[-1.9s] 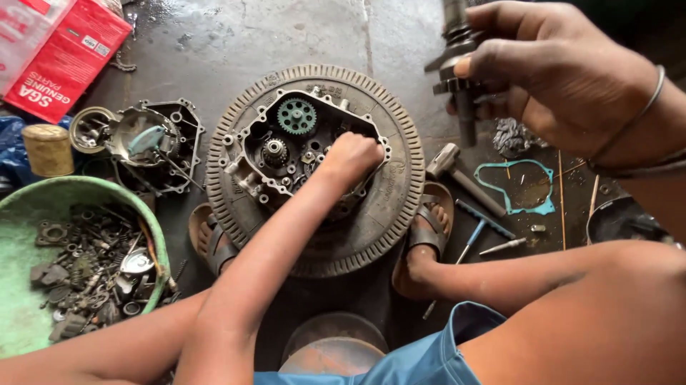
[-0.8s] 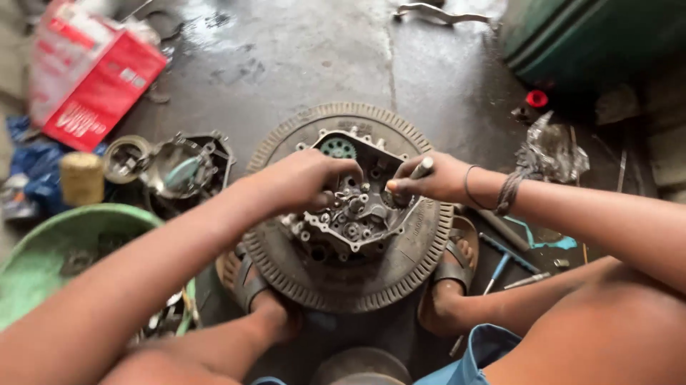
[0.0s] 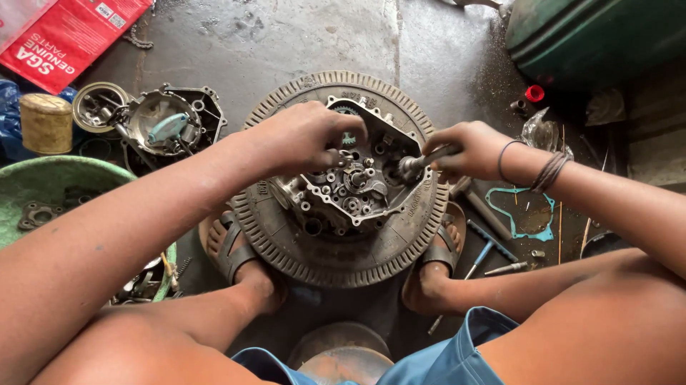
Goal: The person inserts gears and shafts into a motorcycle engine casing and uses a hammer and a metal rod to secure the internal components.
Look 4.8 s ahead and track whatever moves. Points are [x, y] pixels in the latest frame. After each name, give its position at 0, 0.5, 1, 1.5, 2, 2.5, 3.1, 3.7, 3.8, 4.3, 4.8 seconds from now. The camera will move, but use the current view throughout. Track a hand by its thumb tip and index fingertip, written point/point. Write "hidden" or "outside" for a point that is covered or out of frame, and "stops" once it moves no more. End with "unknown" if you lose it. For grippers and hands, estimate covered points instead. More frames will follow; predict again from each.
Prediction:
steel shaft with gear: [424, 161] [421, 162] [417, 166] [415, 165] [421, 164] [407, 179] [404, 174] stops
left hand: [335, 158]/[360, 147] [338, 166]/[365, 149] [343, 181]/[369, 161] [334, 178]/[357, 162] [332, 179]/[358, 162] [339, 174]/[366, 157] [335, 176]/[361, 160] [345, 175]/[371, 161] [346, 173]/[372, 160] [346, 182]/[367, 166] [355, 189]/[378, 171]
right hand: [434, 167]/[424, 157] [443, 169]/[423, 162] [442, 167]/[431, 160] [439, 166]/[442, 163] [447, 167]/[447, 160] [432, 172]/[438, 174] [430, 170]/[425, 155] [420, 175]/[422, 173] [425, 182]/[425, 174] [426, 178]/[428, 168] [416, 184]/[424, 186]

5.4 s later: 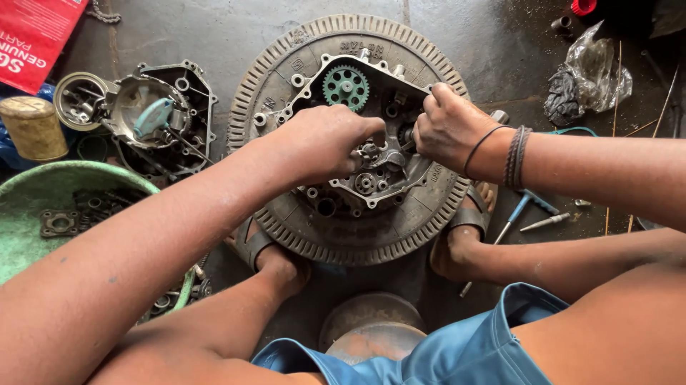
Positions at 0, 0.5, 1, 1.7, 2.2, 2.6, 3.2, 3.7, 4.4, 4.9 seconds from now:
steel shaft with gear: [412, 136] [413, 135] hidden hidden hidden hidden [416, 135] [416, 140] [427, 120] [435, 104]
left hand: [352, 166]/[375, 139] [354, 167]/[382, 141] [345, 170]/[370, 145] [340, 175]/[360, 150] [331, 174]/[351, 150] [322, 171]/[344, 148] [362, 146]/[376, 118] [376, 130]/[389, 107] [369, 167]/[380, 139] [370, 178]/[374, 150]
right hand: [437, 135]/[447, 125] [444, 140]/[449, 136] [432, 145]/[442, 132] [434, 150]/[440, 142] [428, 138]/[436, 135] [441, 133]/[402, 124] [433, 141]/[426, 132] [423, 139]/[433, 131] [397, 164]/[393, 166] [379, 178]/[375, 182]

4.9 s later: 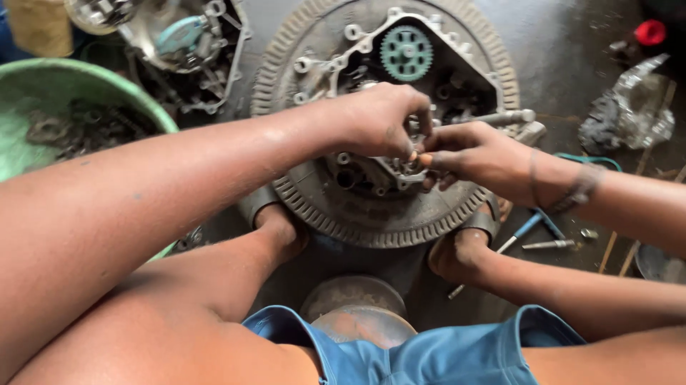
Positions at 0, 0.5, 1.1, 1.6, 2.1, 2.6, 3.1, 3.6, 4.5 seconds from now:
teal T-handle hex key: [191, 47] [191, 47] [191, 47] [228, 12] [226, 71] [224, 120] stops
left hand: [415, 157]/[426, 129] [347, 107]/[354, 79] [110, 2]/outside [206, 25]/[206, 1] [221, 91]/[226, 84] [207, 17]/[220, 2] outside outside [219, 20]/[220, 18]
right hand: [424, 160]/[414, 164] [372, 112]/[359, 109] [331, 36]/[325, 48] outside [224, 9]/outside outside outside outside [243, 5]/[231, 8]

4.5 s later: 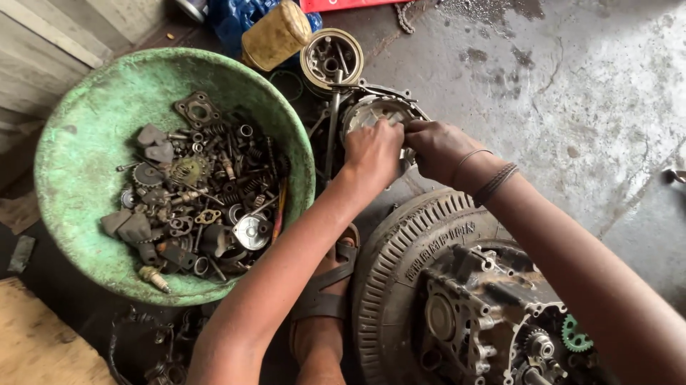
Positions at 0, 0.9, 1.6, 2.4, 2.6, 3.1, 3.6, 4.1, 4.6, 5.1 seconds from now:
small round metal plate with holes: hidden hidden hidden hidden [391, 158] hidden hidden outside outside outside
left hand: [386, 141]/[387, 138] [378, 129]/[376, 105] [374, 125]/[374, 106] [370, 127]/[385, 96] [393, 117]/[417, 134] unknown
right hand: [421, 153]/[408, 146] [407, 165]/[385, 164] [404, 164]/[385, 173] [396, 138]/[400, 140] [443, 156]/[428, 146] outside unknown

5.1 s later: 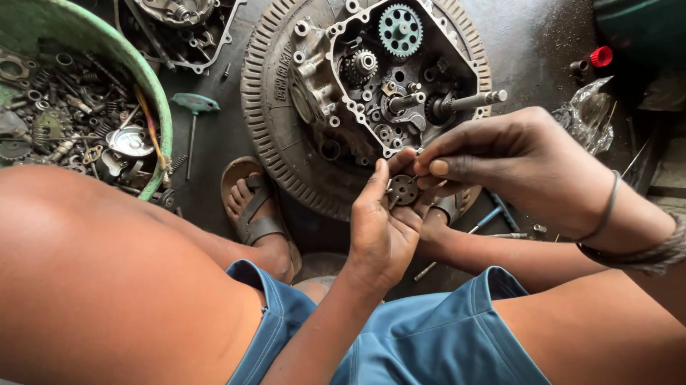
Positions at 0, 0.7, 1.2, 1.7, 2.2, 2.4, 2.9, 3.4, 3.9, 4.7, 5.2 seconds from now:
small round metal plate with holes: [402, 190] [373, 175] [346, 148] [342, 139] [343, 131] [342, 132] [337, 134] [335, 139] [342, 139] stops
small steel bolt: [392, 201] [365, 185] [338, 155] hidden hidden hidden hidden hidden hidden [335, 149] [334, 145]
left hand: [374, 163]/[407, 155] [351, 149]/[380, 140] [321, 127]/[341, 121] [324, 112]/[342, 109] [319, 100]/[340, 99] [319, 100]/[339, 100] [315, 104]/[335, 102] [312, 107]/[333, 106] [320, 110]/[342, 107] [311, 115]/[347, 103] [310, 112]/[346, 102]
right hand: [442, 167]/[423, 160] [456, 128]/[448, 119] [415, 134]/[416, 127] [431, 113]/[428, 117] [405, 149]/[400, 143] [396, 154]/[390, 146] [393, 155]/[386, 139] [396, 157]/[387, 143] [385, 150]/[378, 142] [387, 137]/[389, 134] [381, 139]/[387, 136]

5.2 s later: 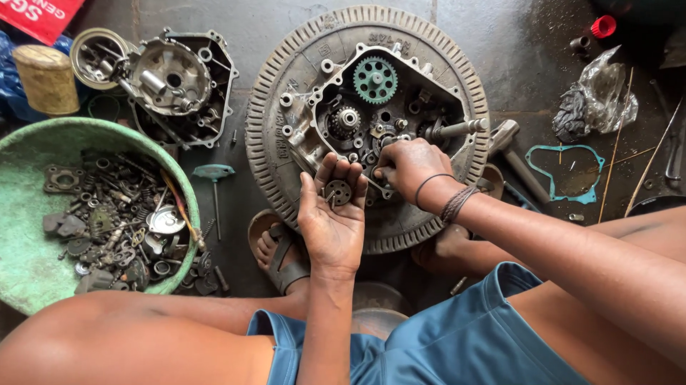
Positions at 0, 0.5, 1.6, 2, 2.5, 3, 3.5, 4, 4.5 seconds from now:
small round metal plate with holes: [337, 192] [349, 189] [353, 183] [327, 183] [326, 180] [324, 180] [326, 180] [333, 180] [367, 184]
small steel bolt: [330, 200] [341, 196] [322, 188] [315, 185] [313, 181] [312, 182] [314, 182] [320, 181] [352, 184]
left hand: [301, 176]/[331, 159] [308, 175]/[347, 153] [319, 167]/[348, 146] [295, 172]/[318, 150] [294, 168]/[316, 148] [294, 170]/[316, 148] [295, 169]/[319, 148] [299, 167]/[330, 145] [314, 171]/[369, 146]
right hand: [377, 173]/[383, 168] [373, 189]/[369, 175] [369, 184]/[372, 169] [410, 171]/[400, 164] [405, 184]/[396, 175] [397, 184]/[400, 180] [397, 186]/[391, 182] [389, 186]/[400, 174] [371, 178]/[362, 160]

